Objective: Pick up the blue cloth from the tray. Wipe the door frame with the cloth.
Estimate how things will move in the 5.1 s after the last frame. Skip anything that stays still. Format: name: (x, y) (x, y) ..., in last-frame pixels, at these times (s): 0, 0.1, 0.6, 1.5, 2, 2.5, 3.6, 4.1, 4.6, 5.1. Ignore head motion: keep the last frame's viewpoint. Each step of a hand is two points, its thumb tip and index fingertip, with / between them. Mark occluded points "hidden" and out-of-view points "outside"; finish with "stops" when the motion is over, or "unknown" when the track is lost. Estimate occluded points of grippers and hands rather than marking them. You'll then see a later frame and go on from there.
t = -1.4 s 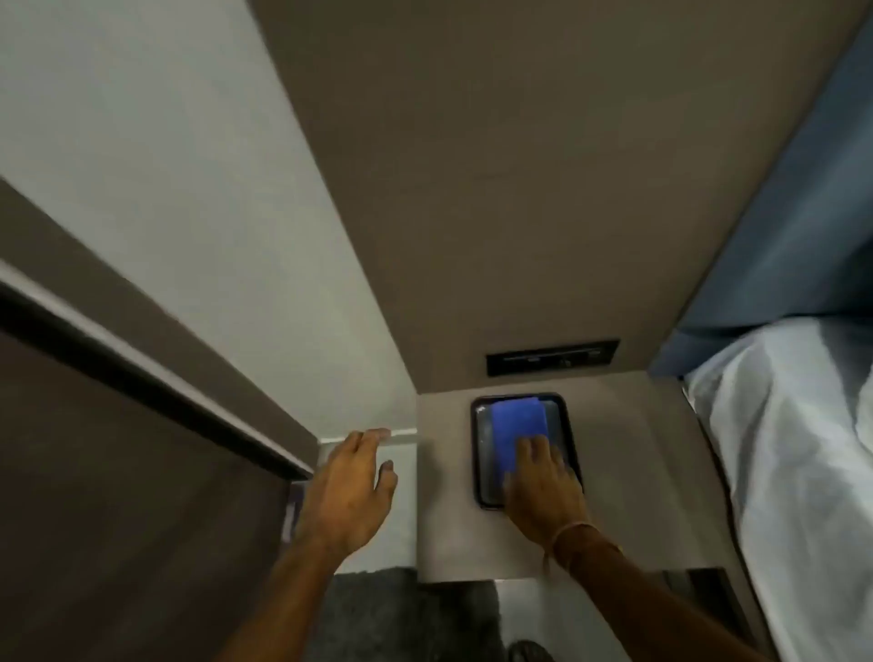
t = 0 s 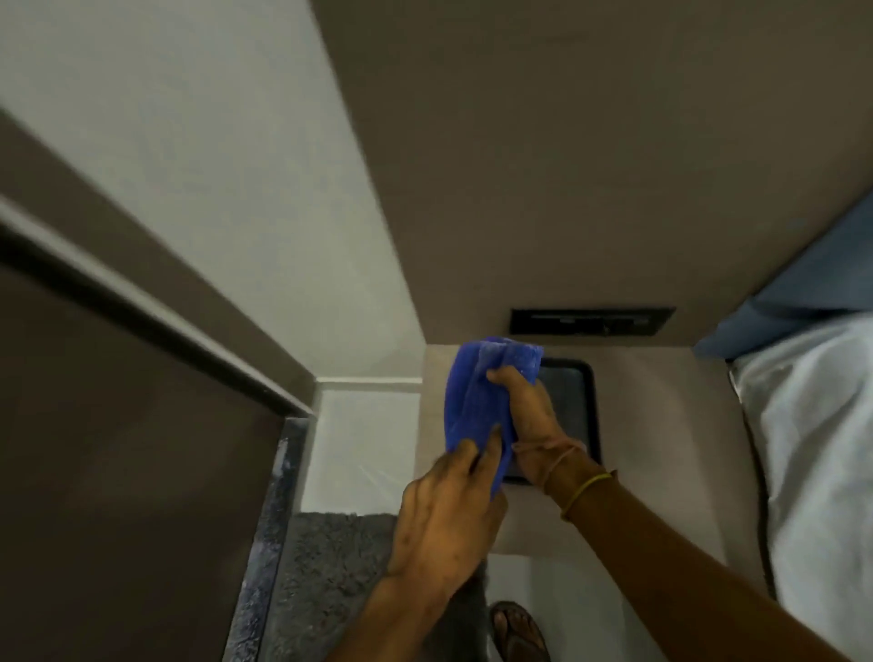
blue cloth: (483, 399) (416, 405) hidden hidden hidden hidden hidden hidden hidden hidden
left hand: (503, 485)/(494, 419) (434, 521)/(416, 432) unknown
right hand: (487, 374)/(482, 367) (426, 376)/(412, 370) unknown

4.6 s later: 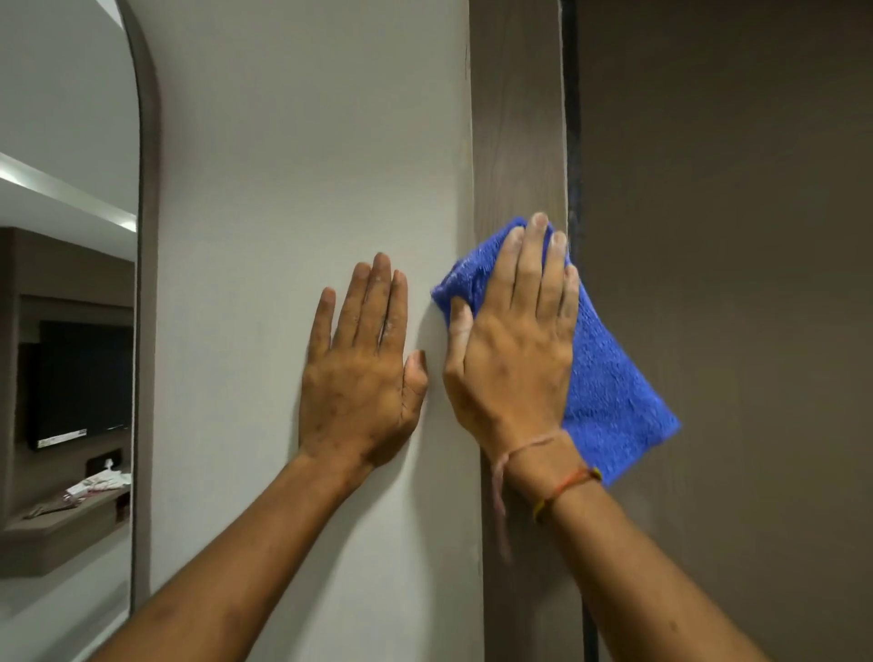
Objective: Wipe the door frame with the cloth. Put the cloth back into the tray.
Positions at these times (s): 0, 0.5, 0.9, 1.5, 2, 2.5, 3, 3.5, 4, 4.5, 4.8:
blue cloth: (562, 348) (563, 343) (564, 318) (572, 378) (580, 357) (560, 352) (576, 353) (588, 423) outside hidden hidden
left hand: (417, 350)/(394, 273) (424, 270)/(395, 194) (418, 274)/(394, 197) (418, 277)/(396, 202) (416, 281)/(393, 202) (415, 280)/(393, 204) (414, 287)/(392, 209) (413, 355)/(391, 277) (821, 571)/(756, 600) unknown
right hand: (463, 296)/(524, 230) (464, 295)/(522, 226) (466, 260)/(528, 193) (492, 324)/(533, 260) (500, 308)/(535, 239) (463, 307)/(488, 240) (486, 307)/(513, 234) (484, 366)/(505, 311) (684, 538)/(653, 452) unknown

